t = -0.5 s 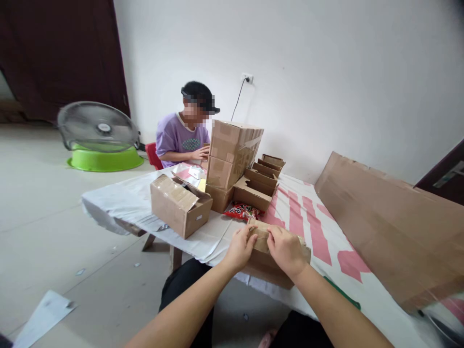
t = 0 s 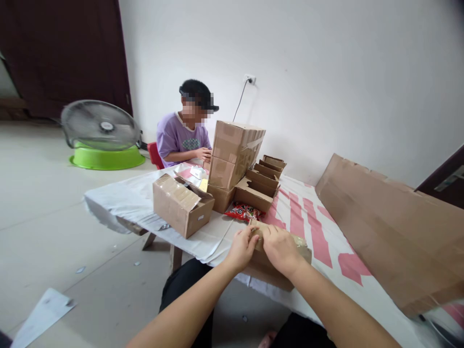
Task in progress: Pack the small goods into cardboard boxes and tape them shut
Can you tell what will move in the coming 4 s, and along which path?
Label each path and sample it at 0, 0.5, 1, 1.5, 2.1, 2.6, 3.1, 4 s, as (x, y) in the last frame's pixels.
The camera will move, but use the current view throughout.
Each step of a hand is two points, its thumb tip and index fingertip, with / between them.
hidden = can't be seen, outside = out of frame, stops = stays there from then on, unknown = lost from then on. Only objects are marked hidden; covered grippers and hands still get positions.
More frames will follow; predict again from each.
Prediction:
small brown cardboard box: (273, 256) (273, 258) (272, 256) (272, 257) (274, 256) (278, 257) (277, 253) (278, 247)
teal wet wipes pack: hidden hidden hidden hidden hidden (273, 257) (269, 250) (276, 239)
left hand: (256, 237)/(259, 229) (256, 236)/(259, 229) (256, 236)/(259, 229) (255, 237)/(259, 229) (265, 253)/(258, 257) (263, 268)/(253, 269) (262, 260)/(253, 260) (261, 261)/(255, 251)
right hand: (267, 237)/(263, 236) (266, 237)/(263, 238) (274, 236)/(271, 238) (271, 233)/(268, 234) (283, 262)/(282, 267) (287, 252)/(284, 232) (280, 253)/(274, 244) (284, 252)/(280, 236)

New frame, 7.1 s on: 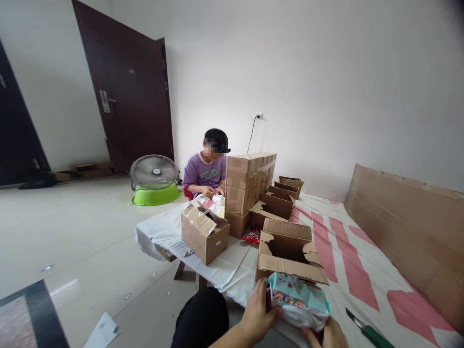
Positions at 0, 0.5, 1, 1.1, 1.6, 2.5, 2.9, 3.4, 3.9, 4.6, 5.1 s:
small brown cardboard box: (288, 256) (288, 256) (285, 260) (285, 261) (283, 259) (279, 260) (278, 261) (278, 261) (279, 261) (279, 261) (282, 256)
left hand: (278, 312)/(274, 280) (253, 240)/(250, 237) (265, 242)/(270, 242) stops

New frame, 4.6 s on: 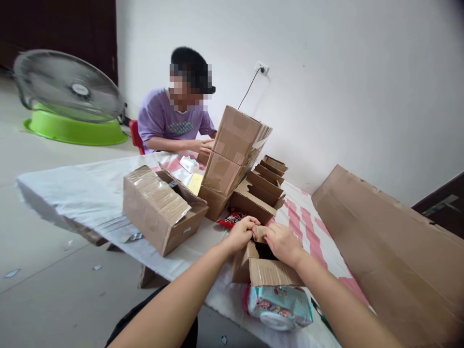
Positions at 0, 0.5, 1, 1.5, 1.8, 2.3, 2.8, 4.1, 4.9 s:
small brown cardboard box: (266, 261) (272, 258) (275, 261) (273, 259) (270, 258) (267, 258) (267, 262) (269, 260) (277, 263)
right hand: (267, 236)/(265, 239) (315, 268)/(318, 276) unknown

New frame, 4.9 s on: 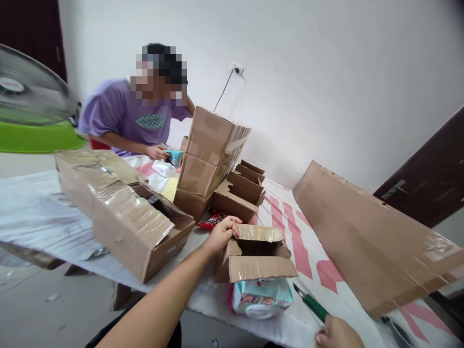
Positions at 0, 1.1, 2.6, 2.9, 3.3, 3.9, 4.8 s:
left hand: (232, 234)/(237, 236) (232, 235)/(238, 237) (234, 219)/(234, 220) (236, 221)/(231, 218) (249, 242)/(250, 229) (245, 237)/(247, 231) (244, 236)/(248, 232)
right hand: (324, 333)/(327, 335) (272, 237)/(271, 239) (324, 334)/(325, 342) (297, 288)/(294, 270) (282, 242)/(280, 235) (278, 245)/(273, 240) (274, 247)/(271, 248)

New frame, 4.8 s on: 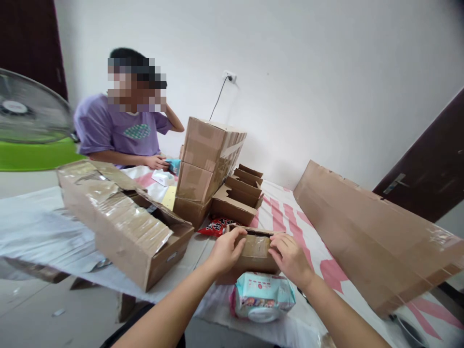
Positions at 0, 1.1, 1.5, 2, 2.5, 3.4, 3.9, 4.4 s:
right hand: (273, 249)/(269, 250) (279, 222)/(277, 228) (278, 224)/(277, 229) (278, 223)/(275, 230) (282, 225)/(278, 233) (284, 227)/(282, 235) (268, 240)/(269, 245) (268, 241)/(268, 246)

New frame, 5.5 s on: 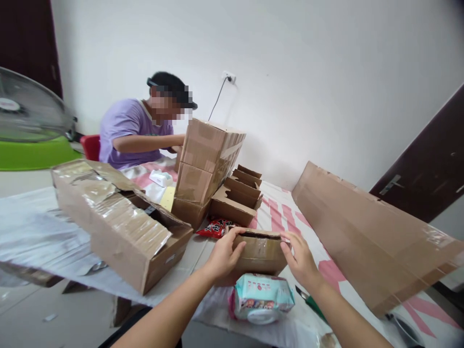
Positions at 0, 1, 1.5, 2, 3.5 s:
small brown cardboard box: (257, 253) (233, 240) stops
teal wet wipes pack: (262, 298) (262, 298) (266, 300) (286, 210) (229, 237)
left hand: (242, 242)/(245, 232) (213, 240)/(223, 231) (251, 334)/(245, 293) (266, 213)/(259, 202) (219, 243)/(231, 228)
right hand: (282, 244)/(278, 234) (255, 248)/(254, 250) (282, 300)/(280, 288) (301, 212)/(298, 197) (234, 286)/(240, 273)

